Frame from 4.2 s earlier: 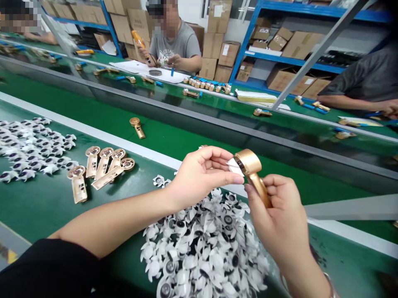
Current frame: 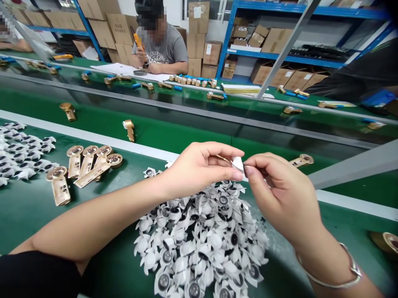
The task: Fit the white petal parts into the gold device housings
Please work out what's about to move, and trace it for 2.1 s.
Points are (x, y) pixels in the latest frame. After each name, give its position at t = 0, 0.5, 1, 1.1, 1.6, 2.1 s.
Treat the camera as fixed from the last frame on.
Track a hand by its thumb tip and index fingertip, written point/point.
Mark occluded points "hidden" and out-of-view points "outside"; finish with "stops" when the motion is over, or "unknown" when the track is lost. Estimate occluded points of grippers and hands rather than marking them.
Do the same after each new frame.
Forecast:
white petal part: (238, 164) (235, 154) (232, 153) (233, 153) (229, 148) (226, 148)
gold device housing: (300, 161) (267, 161) (252, 160) (250, 161) (252, 158) (247, 161)
left hand: (246, 181)/(246, 158) (244, 163)/(239, 148) (241, 164)/(237, 148) (242, 166)/(238, 148) (239, 160)/(231, 145) (238, 161)/(227, 138)
right hand: (249, 169)/(245, 171) (265, 147)/(274, 145) (244, 165)/(255, 150) (242, 169)/(251, 150) (250, 170)/(251, 146) (247, 176)/(247, 148)

